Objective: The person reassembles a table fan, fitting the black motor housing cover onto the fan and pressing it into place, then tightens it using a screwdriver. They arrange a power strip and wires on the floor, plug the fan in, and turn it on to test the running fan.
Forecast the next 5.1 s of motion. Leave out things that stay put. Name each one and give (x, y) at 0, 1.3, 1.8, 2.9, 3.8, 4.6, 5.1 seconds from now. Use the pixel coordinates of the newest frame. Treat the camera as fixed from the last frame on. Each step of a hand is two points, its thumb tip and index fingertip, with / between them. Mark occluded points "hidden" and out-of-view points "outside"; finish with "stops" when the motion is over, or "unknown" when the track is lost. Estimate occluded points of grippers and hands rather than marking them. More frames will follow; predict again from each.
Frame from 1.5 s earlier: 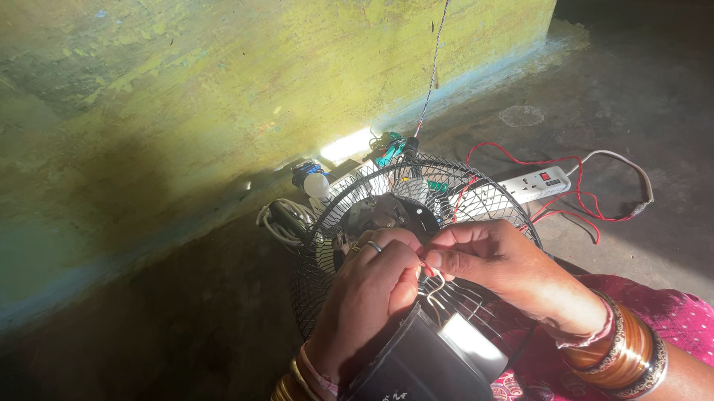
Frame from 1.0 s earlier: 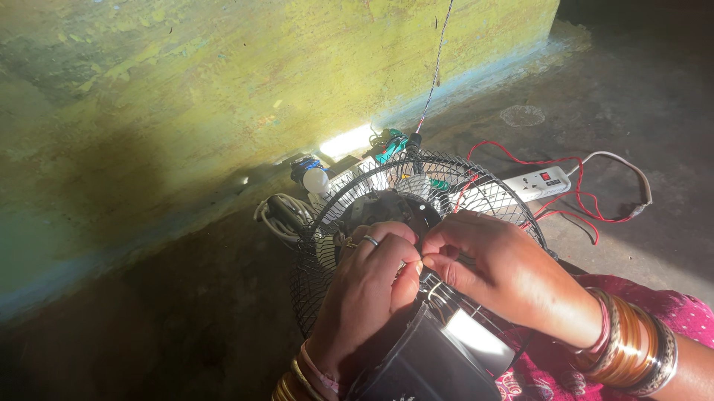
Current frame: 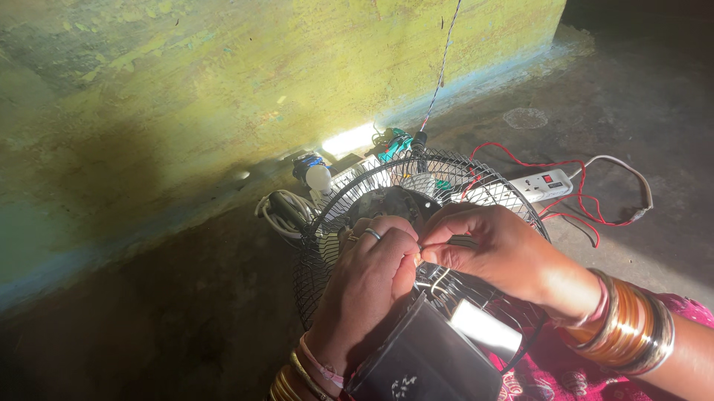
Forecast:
black motor housing cover: (426, 356) (420, 358) (417, 356) (407, 367) (388, 386) (354, 301) (333, 272)
table fan with black wire cage: (413, 251) (417, 254) (418, 250) (429, 250) stops
white cylindrical capacitor: (485, 329) (485, 329) (485, 329) (485, 329) (487, 346) (460, 237) (448, 253)
left hand: (409, 261)/(410, 251) (403, 255)/(399, 251) (407, 255)/(405, 251) (346, 278)/(337, 260) outside/(390, 389) (382, 359)/(310, 270) (342, 313)/(302, 231)
right hand: (427, 261)/(423, 254) (429, 253)/(421, 237) (418, 263)/(418, 250) (496, 356)/(458, 278) (492, 335)/(464, 281) (475, 236)/(474, 215) (464, 271)/(455, 237)

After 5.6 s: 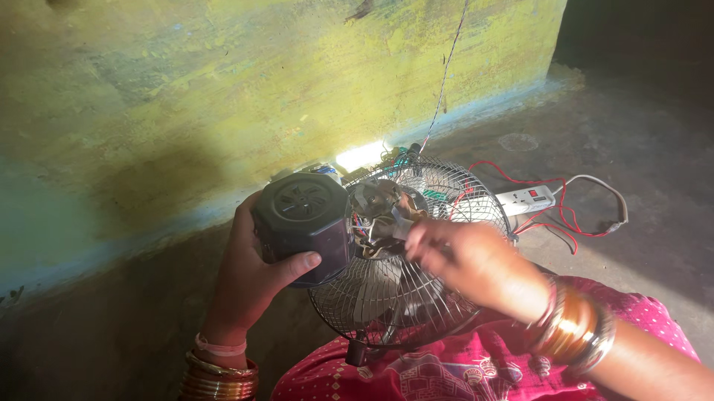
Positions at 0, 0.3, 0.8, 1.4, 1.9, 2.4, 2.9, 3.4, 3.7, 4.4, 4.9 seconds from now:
black motor housing cover: (302, 228) (309, 229) (291, 220) (289, 220) (287, 223) (287, 221) (288, 221) (309, 213) (311, 210) (317, 203) (335, 205)
table fan with black wire cage: (404, 245) (398, 248) (390, 242) (363, 253) stops
white cylindrical capacitor: (404, 228) (413, 236) (413, 236) (380, 223) (355, 213) (347, 214) (350, 209) (355, 210) (357, 212) hidden hidden
left hand: (314, 257)/(279, 190) (311, 252)/(287, 195) (282, 229)/(271, 200) (283, 230)/(268, 207) (288, 234)/(266, 208) (280, 229)/(260, 217) (265, 227)/(258, 224) (298, 220)/(281, 223) (304, 219)/(266, 214) (315, 211)/(276, 194) (348, 229)/(298, 184)
right hand: (415, 258)/(406, 247) (430, 138)/(431, 135) (376, 169)/(369, 148) (401, 215)/(377, 189) (368, 221)/(348, 205) (348, 243)/(348, 204) (362, 230)/(351, 194) (349, 237)/(350, 199) (351, 236)/(352, 195) (367, 231)/(367, 194) (372, 214)/(368, 191)

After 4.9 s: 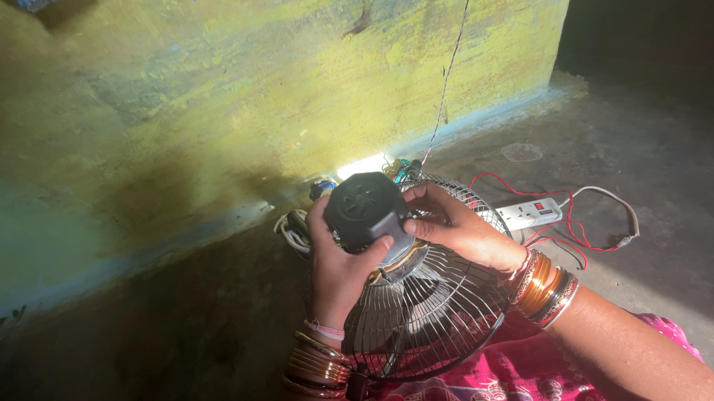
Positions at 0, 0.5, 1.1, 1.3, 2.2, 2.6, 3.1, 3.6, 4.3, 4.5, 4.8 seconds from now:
black motor housing cover: (369, 216) (363, 216) (368, 225) (368, 224) (413, 243) (401, 225) (386, 219) (375, 222) (379, 212) stops
table fan with black wire cage: (407, 271) (398, 270) (386, 285) (388, 284) (382, 278) (371, 286) (372, 290) (368, 289) (376, 278) stops
left hand: (386, 241)/(333, 195) (382, 246)/(331, 198) (378, 269)/(355, 211) (377, 269)/(354, 213) (413, 294)/(365, 214) (333, 248)/(348, 209) (347, 244)/(341, 207) (387, 300)/(345, 209) (386, 275)/(340, 216) (381, 266)/(347, 214) (380, 262)/(350, 213)
right hand: (411, 226)/(402, 202) (392, 251)/(386, 185) (400, 259)/(390, 187) (404, 260)/(396, 186) (431, 296)/(448, 188) (425, 262)/(435, 181) (400, 242)/(418, 175) (385, 247)/(389, 181) (390, 222)/(392, 172) (393, 214)/(397, 170) (390, 208)/(392, 175)

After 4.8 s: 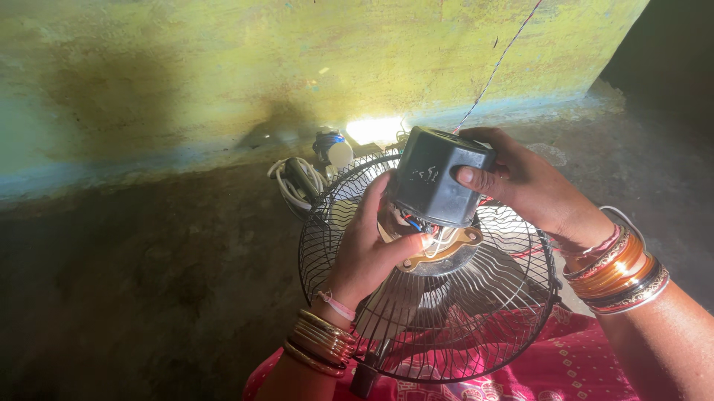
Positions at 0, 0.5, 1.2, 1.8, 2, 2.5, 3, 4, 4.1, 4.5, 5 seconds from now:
black motor housing cover: (442, 177) (440, 185) (424, 193) (428, 215) (444, 199) (498, 253) (512, 243) (514, 238) stops
table fan with black wire cage: (430, 261) (428, 260) (420, 253) (435, 252) (440, 253) (456, 202) (472, 201) (474, 198) (476, 200) (476, 217) (475, 220)
left hand: (425, 238)/(398, 170) (422, 268)/(395, 178) (419, 243)/(383, 185) (430, 249)/(392, 198) (431, 253)/(395, 200) (441, 276)/(463, 200) (465, 263)/(491, 184) (485, 287)/(499, 181) (482, 289)/(499, 179) (484, 284)/(498, 181) (482, 288)/(490, 188)
right hand: (460, 177)/(460, 139) (454, 212)/(469, 142) (424, 236)/(449, 158) (402, 171)/(398, 116) (472, 138)/(443, 116) (545, 283)/(550, 208) (505, 321)/(587, 215) (513, 320)/(549, 226) (510, 313)/(552, 216) (502, 302)/(556, 196) (513, 310)/(551, 196)

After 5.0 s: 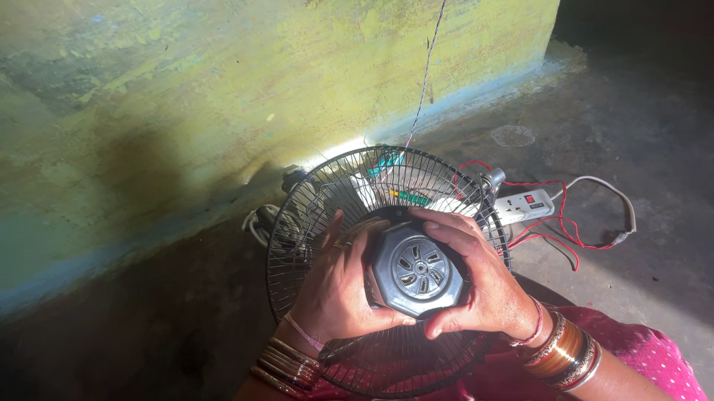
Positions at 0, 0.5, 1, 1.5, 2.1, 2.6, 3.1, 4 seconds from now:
black motor housing cover: (416, 267) (418, 283) (384, 240) (373, 225) (373, 201) (355, 199) (348, 203) (371, 222)
table fan with black wire cage: (387, 256) (391, 250) (389, 283) (391, 283) (391, 279) (391, 279) (391, 279) (386, 274)
white cylindrical capacitor: hidden hidden hidden hidden (410, 258) (411, 252) (390, 258) hidden
left hand: (411, 320)/(386, 225) (415, 332)/(384, 230) (385, 299)/(378, 212) (384, 285)/(352, 202) (364, 233)/(349, 191) (345, 231)/(334, 197) (345, 238)/(323, 202) (387, 269)/(347, 206)
right hand: (429, 342)/(429, 226) (424, 367)/(432, 238) (450, 256)/(457, 226) (428, 242)/(433, 213) (414, 281)/(436, 244) (399, 272)/(420, 225) (381, 269)/(394, 244) (375, 295)/(439, 199)

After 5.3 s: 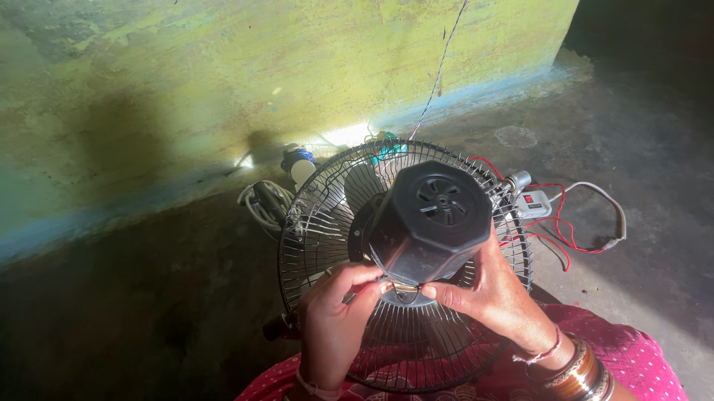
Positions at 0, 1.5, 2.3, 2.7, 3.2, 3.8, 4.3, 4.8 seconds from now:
black motor housing cover: (431, 221) (427, 220) (431, 216) (430, 217) (429, 229) (439, 223) (430, 254) (433, 269)
table fan with black wire cage: (402, 263) (400, 262) (401, 262) (401, 263) (401, 255) (399, 254) (382, 230) (389, 226)
left hand: (383, 285)/(374, 270) (384, 279)/(376, 276) (388, 275)/(386, 268) (385, 274)/(362, 260) (370, 272)/(368, 261) (455, 296)/(410, 170) (447, 312)/(415, 211) (453, 320)/(413, 232)
right hand: (424, 291)/(452, 202) (418, 289)/(450, 202) (420, 284)/(452, 197) (420, 286)/(452, 198) (413, 285)/(443, 213) (424, 284)/(439, 213) (444, 301)/(486, 245) (444, 321)/(473, 236)

